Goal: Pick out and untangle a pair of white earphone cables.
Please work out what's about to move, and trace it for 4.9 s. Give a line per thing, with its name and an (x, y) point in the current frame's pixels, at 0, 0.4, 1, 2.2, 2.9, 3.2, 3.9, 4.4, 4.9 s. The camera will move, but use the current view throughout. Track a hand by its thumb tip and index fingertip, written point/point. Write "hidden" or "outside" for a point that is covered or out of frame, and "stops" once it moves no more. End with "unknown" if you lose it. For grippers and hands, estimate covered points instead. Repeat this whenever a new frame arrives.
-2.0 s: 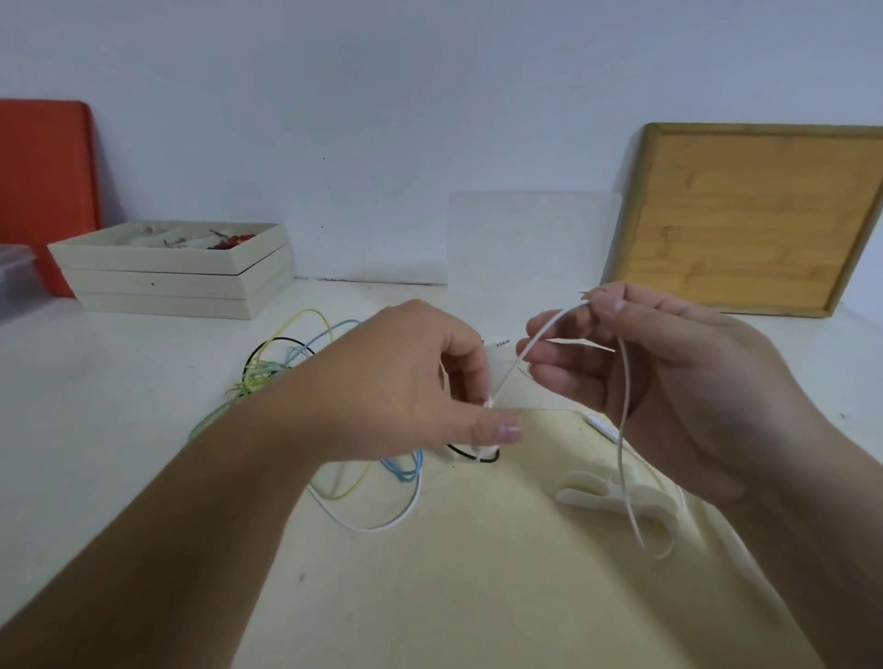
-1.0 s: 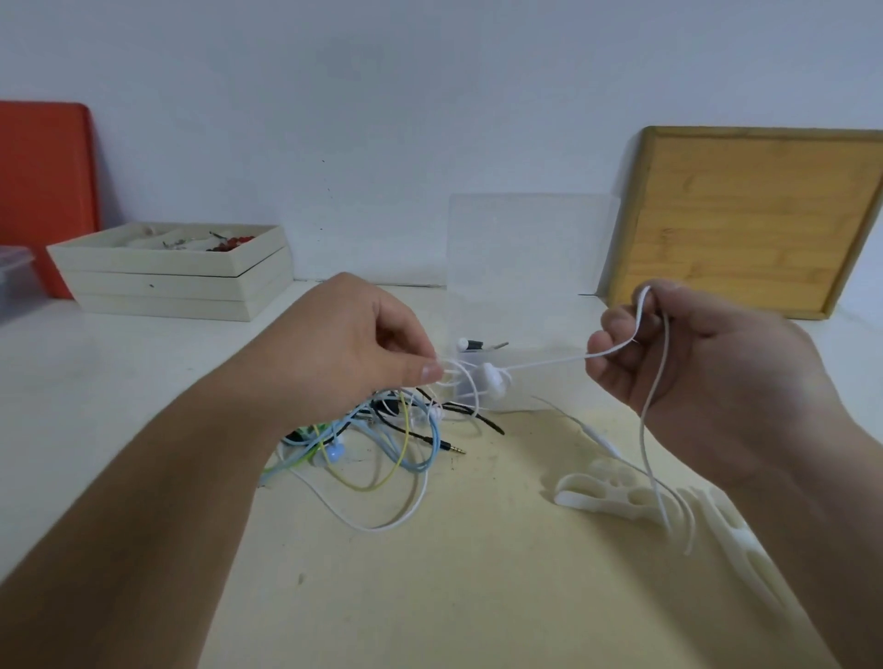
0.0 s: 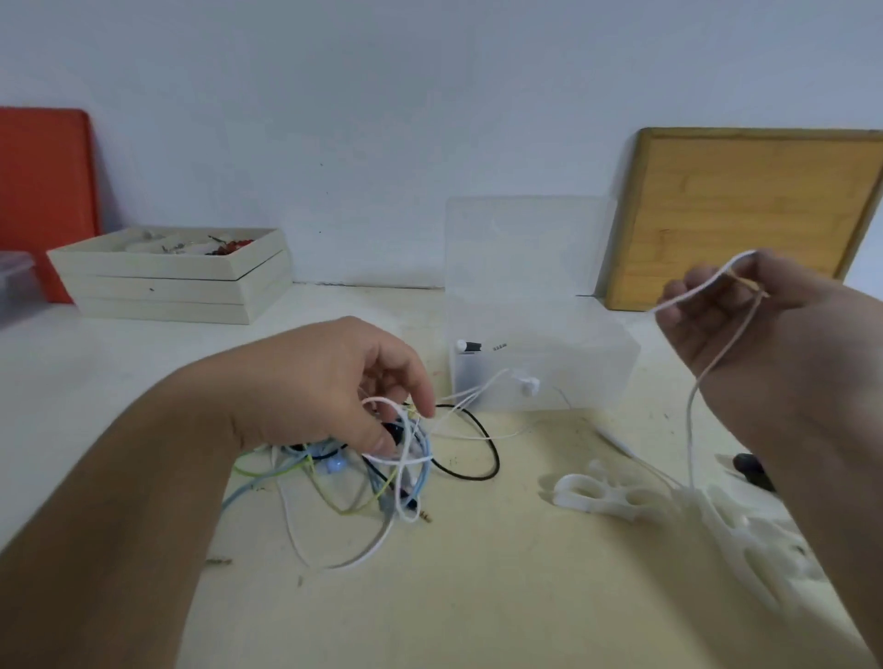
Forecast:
white earphones: (676, 324) (653, 297) (596, 425) (704, 358) (533, 425) (515, 424) (732, 301) (590, 439) (546, 419)
tangle of colored earphone cables: (352, 452) (334, 426) (361, 451) (353, 455) (349, 458) (356, 462) (375, 458) (388, 463) (388, 466)
left hand: (396, 467)/(438, 424) (539, 383)/(527, 343) (447, 350)/(428, 379) (389, 414)/(400, 392) (350, 406)/(377, 406) (422, 391)/(457, 355) (464, 411)/(449, 419) (500, 401)/(490, 426) (478, 439)/(493, 353)
right hand: (736, 251)/(725, 263) (727, 224)/(737, 250) (698, 326)/(697, 347) (803, 271)/(833, 277) (585, 352)/(562, 318) (512, 412)/(523, 417) (779, 228)/(792, 229) (533, 360)/(526, 331) (526, 384)/(533, 407)

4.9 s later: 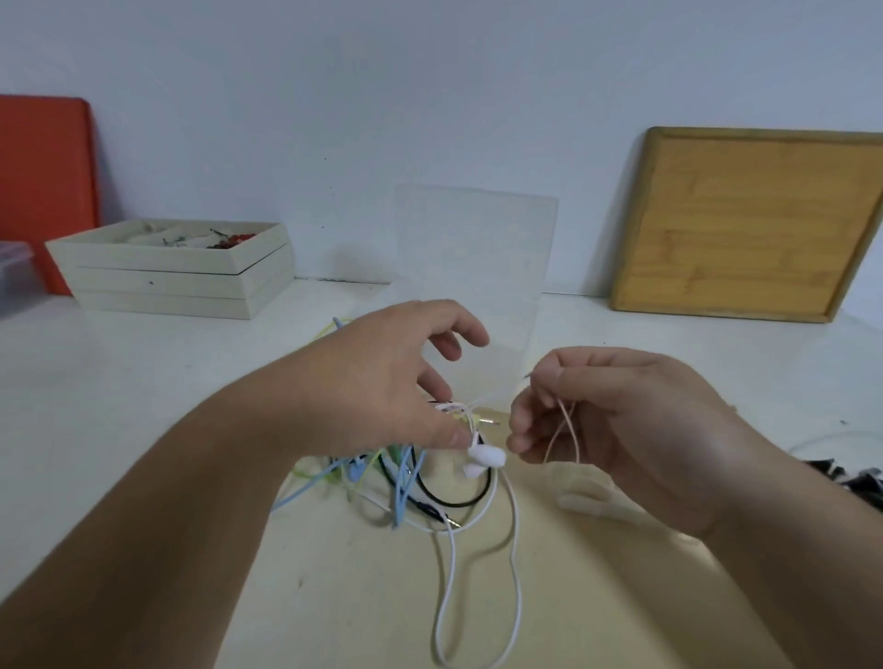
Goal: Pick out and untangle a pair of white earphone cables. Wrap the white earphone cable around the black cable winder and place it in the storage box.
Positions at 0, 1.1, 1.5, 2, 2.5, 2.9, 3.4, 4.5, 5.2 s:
white earphones: (555, 421) (543, 390) (528, 387) (538, 381) (612, 356) (656, 388) (618, 405) (653, 427) (764, 447)
tangle of colored earphone cables: (393, 466) (398, 451) (397, 452) (399, 452) (403, 452) (364, 417) (340, 411) stops
left hand: (484, 439)/(500, 352) (437, 354)/(479, 318) (456, 374)/(468, 357) (438, 369)/(468, 315) (437, 415)/(491, 332) (328, 345)/(382, 339) (403, 354)/(465, 310) (559, 381)/(575, 391) (662, 304)/(666, 335)
right hand: (533, 384)/(540, 408) (547, 389)/(544, 409) (533, 378)/(542, 405) (551, 368)/(554, 394) (612, 311)/(601, 329) (740, 273)/(728, 293) (625, 316)/(604, 309) (636, 319)/(613, 313) (778, 313)/(763, 314)

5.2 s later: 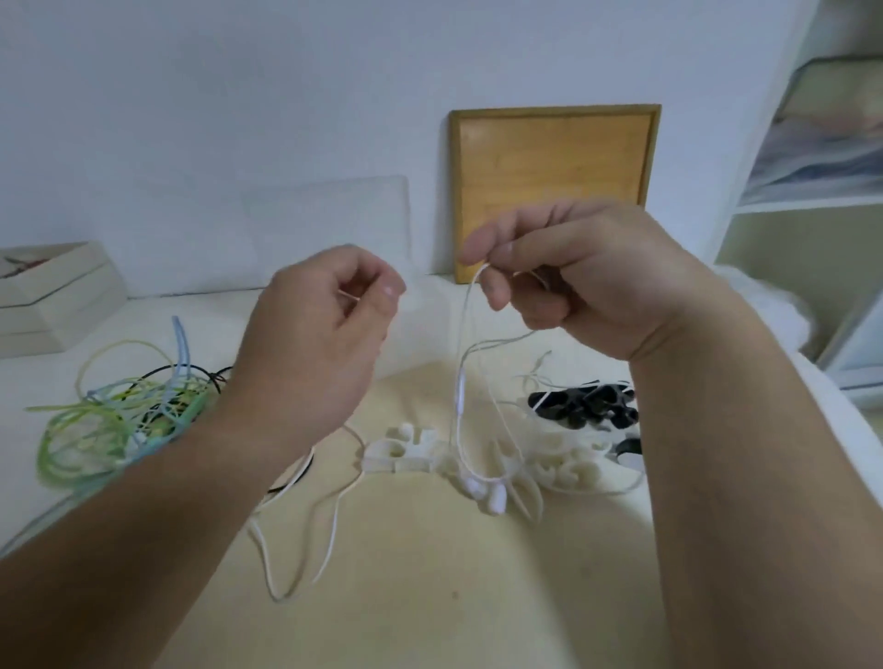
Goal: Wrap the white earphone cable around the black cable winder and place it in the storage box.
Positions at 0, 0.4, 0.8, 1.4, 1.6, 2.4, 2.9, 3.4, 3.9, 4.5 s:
white earphones: (465, 379) (523, 319) (530, 297) (406, 382) (398, 383) (388, 409) (374, 388) (388, 407) (413, 348) (444, 321)
black cable winder: (568, 404) (619, 398) (581, 387) (313, 334) (322, 330) (334, 350) (303, 336) (303, 323) (319, 380) (298, 400)
left hand: (393, 272)/(406, 299) (619, 407)/(633, 399) (562, 387)/(564, 381) (285, 335)/(292, 323) (293, 329)/(305, 318) (362, 375)/(343, 323) (288, 337)/(312, 302) (299, 331)/(299, 304) (309, 387)/(332, 351) (284, 418)/(328, 373)
right hand: (498, 266)/(469, 269) (523, 266)/(497, 265) (519, 246)/(494, 244) (364, 318)/(338, 328) (366, 304)/(338, 318) (361, 303)/(320, 307) (417, 239)/(392, 223) (455, 303)/(422, 289) (510, 251)/(480, 228) (567, 241)/(550, 222)

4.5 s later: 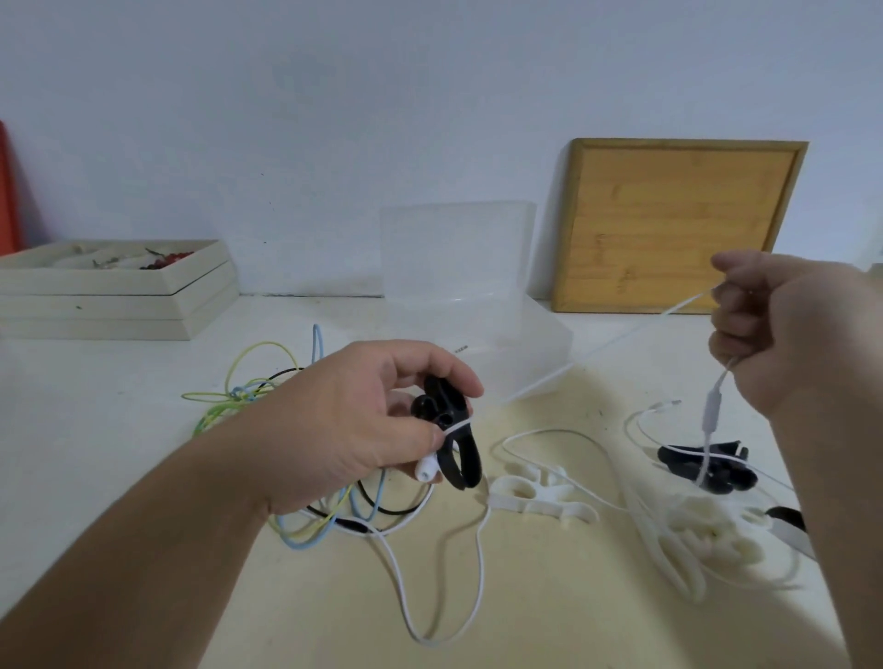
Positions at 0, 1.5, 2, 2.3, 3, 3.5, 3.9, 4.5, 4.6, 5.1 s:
white earphones: (593, 361) (504, 361) (520, 378) (477, 359) (460, 361) (526, 382) (473, 341) (473, 366) (486, 383) (493, 355)
black cable winder: (450, 429) (484, 363) (507, 411) (482, 349) (444, 341) (516, 402) (468, 327) (458, 364) (472, 385) (490, 351)
left hand: (434, 446)/(482, 405) (465, 388)/(472, 341) (491, 425)/(504, 374) (467, 373)/(468, 333) (447, 354)/(445, 320) (498, 420)/(512, 364) (457, 356)/(452, 317) (447, 378)/(457, 352) (455, 400)/(473, 373) (478, 384)/(468, 338)
right hand: (727, 287)/(709, 265) (508, 329)/(510, 366) (525, 310)/(550, 355) (479, 355)/(498, 410) (470, 363)/(482, 419) (549, 296)/(551, 341) (487, 372)/(484, 414) (506, 357)/(508, 405) (533, 326)/(527, 368) (493, 370)/(504, 417)

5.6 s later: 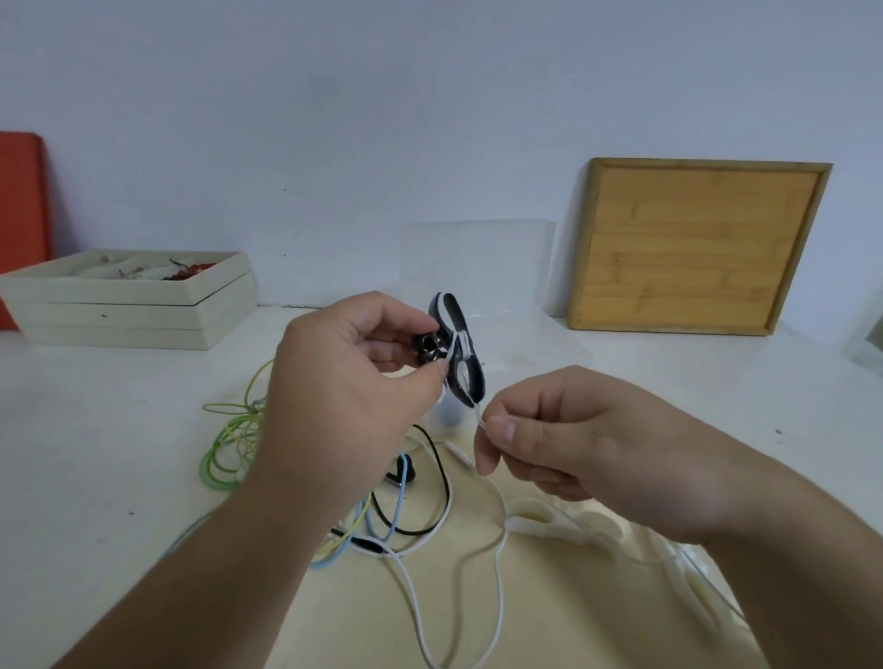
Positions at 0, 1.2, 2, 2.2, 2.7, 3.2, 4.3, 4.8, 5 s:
white earphones: (462, 359) (483, 358) (490, 368) (504, 395) (535, 417) (545, 419) (489, 375) (467, 341) (475, 341)
black cable winder: (453, 348) (476, 355) (484, 363) (496, 391) (527, 417) (536, 421) (480, 371) (461, 340) (470, 340)
left hand: (454, 365)/(439, 329) (465, 367)/(465, 341) (470, 365)/(472, 342) (487, 395)/(493, 364) (506, 429)/(523, 402) (516, 451)/(525, 379) (467, 392)/(472, 364) (449, 354)/(443, 332) (455, 354)/(453, 330)
right hand: (491, 426)/(491, 482) (536, 418)/(576, 441) (539, 365)/(557, 409) (521, 359)/(530, 405) (522, 341)/(552, 382) (547, 349)/(574, 392) (515, 382)/(512, 425) (511, 417)/(560, 443) (523, 400)/(583, 423)

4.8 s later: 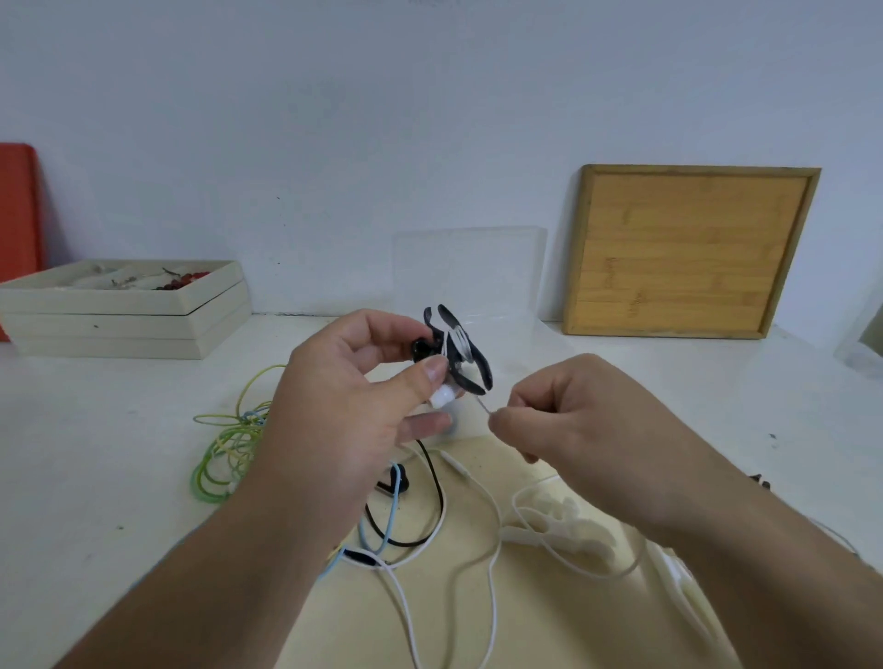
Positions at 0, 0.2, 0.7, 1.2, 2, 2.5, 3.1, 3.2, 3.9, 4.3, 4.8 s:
white earphones: (458, 350) (467, 350) (464, 356) (471, 358) (501, 398) (560, 453) (464, 350) (455, 347) (465, 364) (500, 414) (532, 413)
black cable winder: (453, 349) (461, 350) (457, 356) (462, 356) (489, 395) (546, 450) (457, 349) (448, 345) (461, 359) (491, 411) (524, 412)
left hand: (441, 364)/(434, 342) (445, 364)/(444, 340) (440, 362)/(445, 342) (453, 360)/(459, 330) (477, 400)/(494, 370) (539, 458)/(551, 423) (438, 354)/(437, 325) (432, 353)/(429, 328) (448, 358)/(454, 327) (476, 418)/(499, 397) (507, 415)/(522, 387)
right hand: (503, 426)/(552, 452) (516, 409)/(575, 431) (492, 441)/(562, 459) (464, 443)/(484, 501) (519, 393)/(538, 441) (580, 323)/(590, 348) (479, 392)/(467, 441) (477, 399)/(464, 447) (513, 390)/(520, 423) (541, 367)/(534, 391) (570, 326)/(561, 362)

